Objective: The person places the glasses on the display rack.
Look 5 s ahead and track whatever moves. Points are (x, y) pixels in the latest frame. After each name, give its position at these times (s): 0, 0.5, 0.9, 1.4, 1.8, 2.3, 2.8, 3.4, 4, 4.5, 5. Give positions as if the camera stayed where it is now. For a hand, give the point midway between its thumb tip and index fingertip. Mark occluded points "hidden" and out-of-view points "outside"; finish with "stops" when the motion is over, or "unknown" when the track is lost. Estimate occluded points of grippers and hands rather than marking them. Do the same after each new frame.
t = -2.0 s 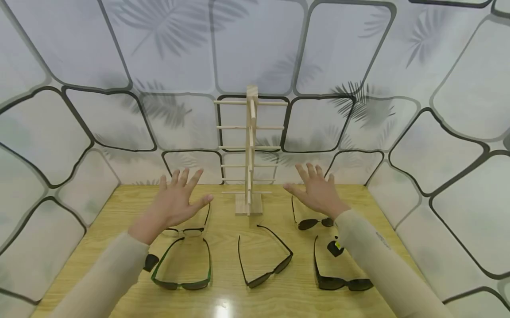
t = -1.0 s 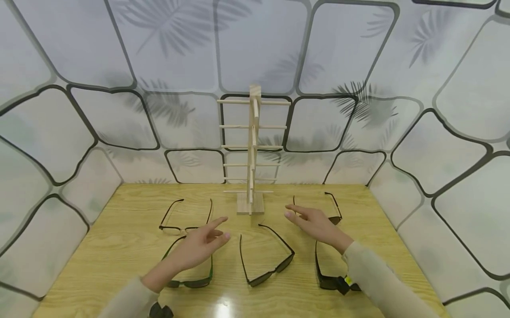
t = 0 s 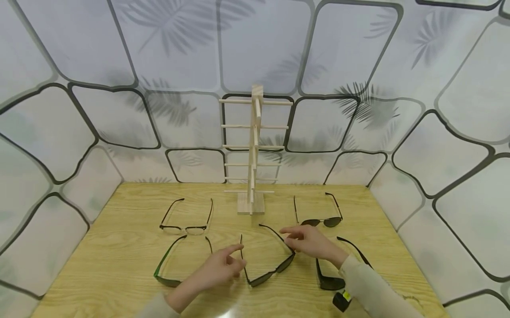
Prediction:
black thin-framed sunglasses: (274, 270) (274, 270) (273, 271) (269, 269) (262, 260) (258, 247) (254, 234) (251, 220) (251, 213) (251, 209) (252, 203)
left hand: (245, 253) (247, 258) (247, 258) (243, 253) (237, 239) (232, 223) (229, 211) (226, 199) (228, 197) stops
right hand: (282, 235) (281, 240) (281, 243) (279, 243) (279, 236) (276, 225) (275, 213) (272, 201) (273, 197) (273, 193) (274, 189)

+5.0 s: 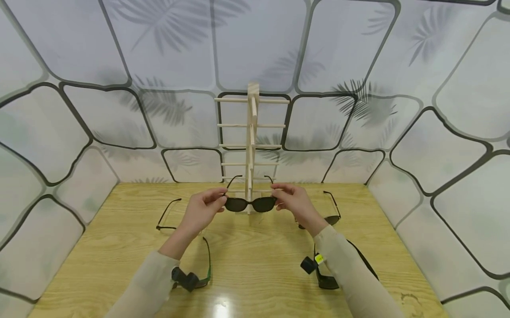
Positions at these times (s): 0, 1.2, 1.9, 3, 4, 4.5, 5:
left hand: (227, 194) (228, 191) (228, 189) (203, 207) (169, 239) (164, 253) (163, 261)
right hand: (271, 188) (271, 187) (270, 186) (271, 198) (232, 234) (219, 251) (212, 263)

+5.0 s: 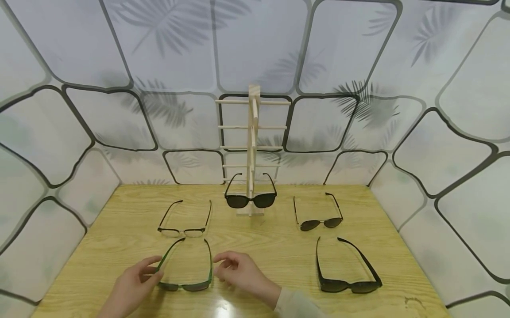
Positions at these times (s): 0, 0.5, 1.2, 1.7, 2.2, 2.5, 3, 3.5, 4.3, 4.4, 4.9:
green-framed sunglasses: (180, 286) (180, 286) (183, 286) (187, 282) (195, 269) (200, 256) (217, 238) (230, 223) (245, 208) (246, 207) (250, 198)
left hand: (164, 263) (164, 266) (166, 269) (169, 266) (175, 254) (180, 242) (194, 226) (208, 212) (221, 196) (223, 194) (228, 186)
right hand: (213, 265) (210, 271) (210, 274) (214, 266) (221, 251) (228, 238) (245, 219) (257, 209) (272, 195) (273, 194) (278, 187)

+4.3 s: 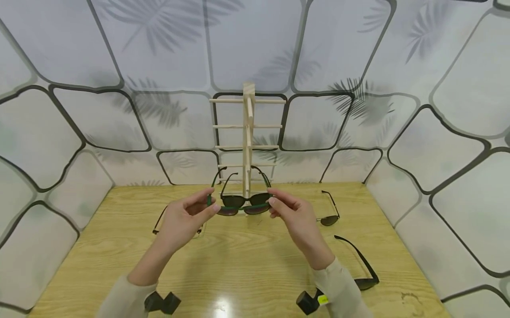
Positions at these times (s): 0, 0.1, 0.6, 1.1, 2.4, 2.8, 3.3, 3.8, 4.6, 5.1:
green-framed sunglasses: (241, 208) (242, 207) (247, 198) (246, 191) (247, 186) stops
left hand: (217, 197) (219, 195) (224, 186) (224, 181) (227, 176) (227, 176) (227, 175) (210, 180) (157, 209) (152, 218)
right hand: (268, 195) (269, 194) (274, 187) (272, 182) (269, 176) (270, 175) (271, 175) (274, 184) (233, 218) (216, 224)

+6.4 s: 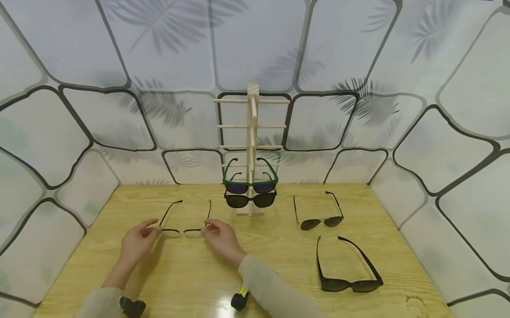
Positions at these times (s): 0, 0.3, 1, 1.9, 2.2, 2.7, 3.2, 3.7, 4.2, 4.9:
clear-lens half-rim eyeglasses: (182, 231) (181, 231) (180, 232) (174, 223) (176, 220) (182, 214) (191, 206) (207, 198) (219, 193) (237, 183)
left hand: (160, 224) (161, 224) (162, 226) (152, 217) (151, 214) (156, 209) (164, 202) (179, 193) (193, 187) (210, 177)
right hand: (203, 225) (202, 226) (201, 226) (197, 214) (200, 210) (210, 202) (220, 194) (238, 188) (252, 183) (267, 175)

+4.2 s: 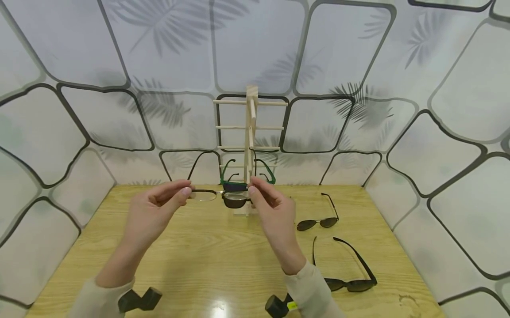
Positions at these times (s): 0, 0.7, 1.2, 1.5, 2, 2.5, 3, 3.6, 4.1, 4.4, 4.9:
clear-lens half-rim eyeglasses: (219, 193) (237, 183) (242, 178) (245, 176) (247, 171) (249, 168) stops
left hand: (191, 187) (208, 177) (215, 172) (219, 169) (224, 165) (225, 161) (226, 160) (227, 160) (227, 160) (227, 160) (219, 171)
right hand: (250, 183) (265, 176) (270, 172) (272, 169) (275, 165) (276, 162) (275, 162) (275, 160) (275, 161) (276, 161) (286, 168)

